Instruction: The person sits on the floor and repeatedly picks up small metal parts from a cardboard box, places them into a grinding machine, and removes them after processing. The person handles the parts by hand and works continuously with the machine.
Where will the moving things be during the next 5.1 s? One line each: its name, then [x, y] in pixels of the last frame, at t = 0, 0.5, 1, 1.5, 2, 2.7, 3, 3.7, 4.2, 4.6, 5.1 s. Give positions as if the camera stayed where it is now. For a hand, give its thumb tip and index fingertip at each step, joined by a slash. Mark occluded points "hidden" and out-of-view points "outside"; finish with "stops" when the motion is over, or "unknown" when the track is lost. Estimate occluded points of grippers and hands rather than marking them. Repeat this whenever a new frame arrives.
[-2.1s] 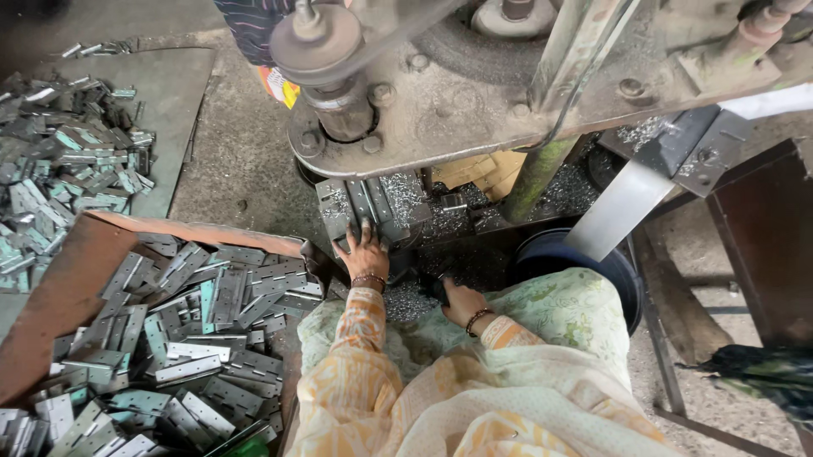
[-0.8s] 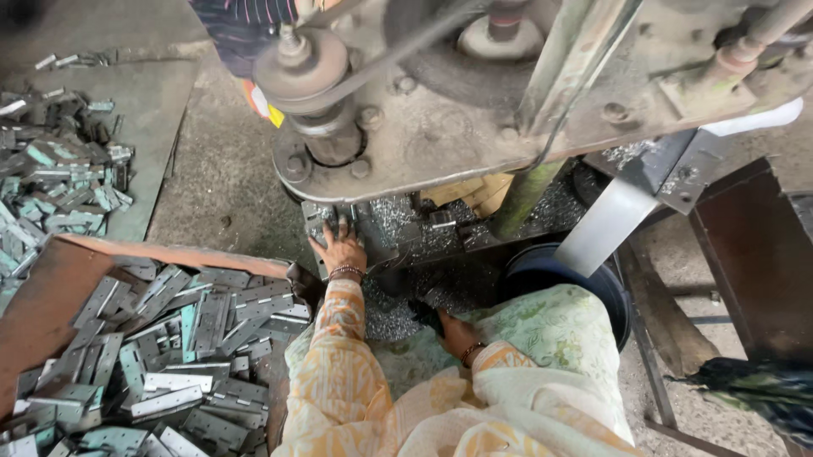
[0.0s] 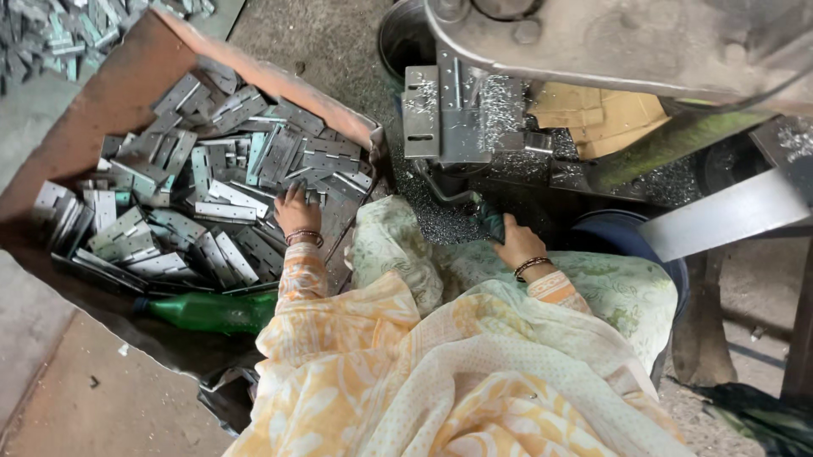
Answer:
steel hinge: hidden [337, 184] [308, 199] [288, 212] [460, 139] [468, 130] [475, 132] [472, 131] [470, 126] stops
left hand: [313, 194]/[304, 183] [345, 187]/[329, 181] [312, 203]/[288, 197] [306, 218]/[280, 194] [433, 151]/[421, 128] [457, 168]/[463, 150] [462, 175]/[464, 153] [463, 179]/[453, 152] [462, 171]/[452, 150] [459, 163]/[448, 141] [457, 163]/[446, 144]
right hand: [493, 244]/[508, 220] [491, 242]/[505, 217] [493, 243]/[506, 218] [493, 242]/[506, 220] [492, 240]/[504, 219] [495, 241]/[505, 221] [485, 218]/[498, 168] [474, 205]/[484, 150] [473, 200]/[481, 144] [491, 234]/[500, 201] [493, 248]/[500, 230]

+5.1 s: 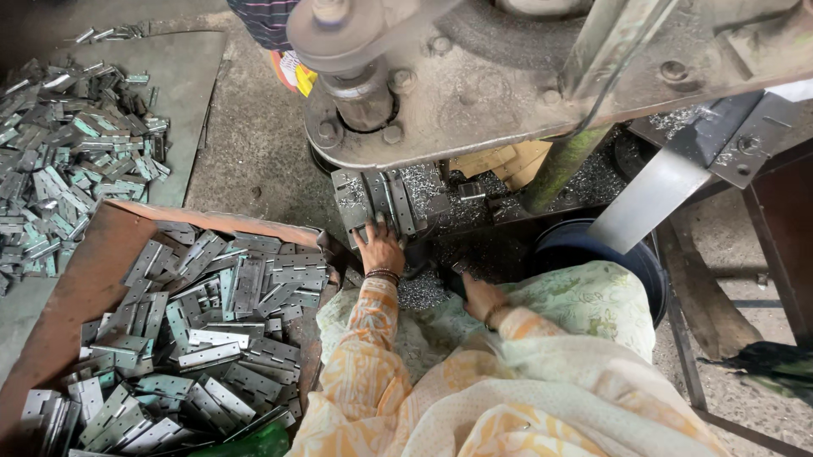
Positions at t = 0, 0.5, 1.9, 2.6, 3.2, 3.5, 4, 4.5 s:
dark machine lever handle: [452, 281] [450, 282] [452, 292] [450, 283] [453, 285] [446, 268] stops
steel hinge: [399, 206] [395, 205] [386, 192] [383, 183] [382, 180] [390, 181] stops
left hand: [403, 237]/[389, 224] [401, 237]/[386, 224] [388, 217]/[384, 205] [386, 212]/[380, 198] [380, 206]/[379, 195] [388, 212]/[382, 206] [385, 209]/[378, 192] [397, 225]/[386, 209]
right hand: [466, 301]/[467, 282] [461, 304]/[465, 281] [463, 312]/[465, 280] [462, 305]/[461, 275] [463, 303]/[462, 277] [459, 286]/[459, 263] stops

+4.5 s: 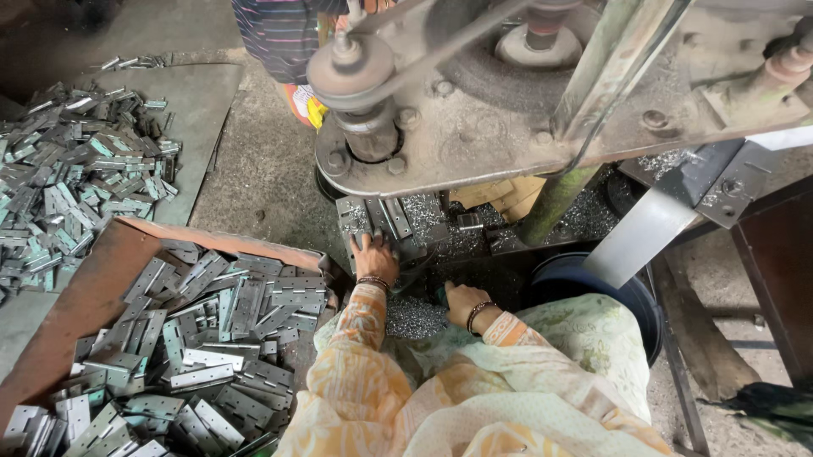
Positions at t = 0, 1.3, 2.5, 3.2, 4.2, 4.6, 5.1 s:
dark machine lever handle: [441, 294] [435, 285] hidden [450, 320] [448, 310] [450, 330] [453, 309]
steel hinge: hidden [379, 259] [393, 243] [396, 238] [393, 220] [391, 221] [387, 208]
left hand: [396, 255]/[386, 239] [379, 257]/[373, 253] [403, 278]/[390, 261] [399, 271]/[389, 256] [393, 250]/[388, 241] [393, 250]/[387, 234] [393, 245]/[387, 230]
right hand: [453, 313]/[453, 292] [437, 302]/[446, 286] [418, 289]/[413, 271] [462, 338]/[461, 312] [457, 333]/[459, 304] [458, 345]/[461, 316] [460, 328]/[462, 298]

